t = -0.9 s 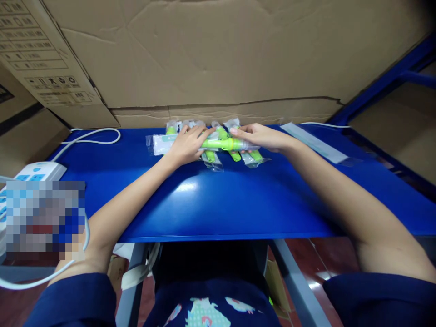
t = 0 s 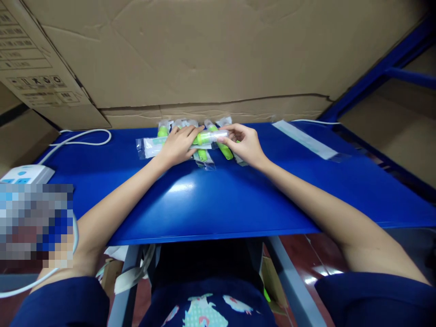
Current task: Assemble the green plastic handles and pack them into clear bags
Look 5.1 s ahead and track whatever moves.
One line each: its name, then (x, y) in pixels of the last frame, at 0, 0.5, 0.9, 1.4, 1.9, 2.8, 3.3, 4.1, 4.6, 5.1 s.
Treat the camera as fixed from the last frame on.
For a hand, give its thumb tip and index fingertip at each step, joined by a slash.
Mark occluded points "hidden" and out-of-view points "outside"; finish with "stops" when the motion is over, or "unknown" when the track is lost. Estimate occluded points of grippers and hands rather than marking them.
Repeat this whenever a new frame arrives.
green plastic handle with clear cap: (202, 138) (184, 146) (182, 146) (185, 147) (219, 166) (213, 162) (213, 164) (210, 164) stops
clear plastic bag with paper insert: (174, 145) (180, 147) (181, 147) (183, 148) (217, 169) (213, 168) (213, 169) (210, 169) stops
left hand: (195, 147)/(202, 128) (200, 149)/(206, 131) (202, 149)/(209, 129) (211, 150)/(217, 130) (211, 136)/(211, 139) (207, 130)/(209, 124) (203, 125)/(206, 133) (206, 132)/(200, 122) (212, 128)/(203, 136) (214, 130)/(202, 136)
right hand: (215, 139)/(219, 132) (219, 137)/(217, 142) (227, 131)/(227, 124) (214, 146)/(221, 131) (224, 125)/(226, 127) (213, 133)/(212, 128) (213, 135)/(213, 132) (213, 132)/(216, 140) (216, 130)/(217, 138) (213, 132)/(217, 140)

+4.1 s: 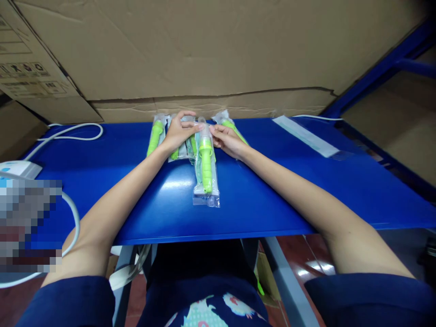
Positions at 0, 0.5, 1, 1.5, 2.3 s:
left hand: (202, 128)/(196, 116) (208, 123)/(199, 132) (211, 125)/(198, 131) (211, 124)/(198, 138) (212, 128)/(196, 140)

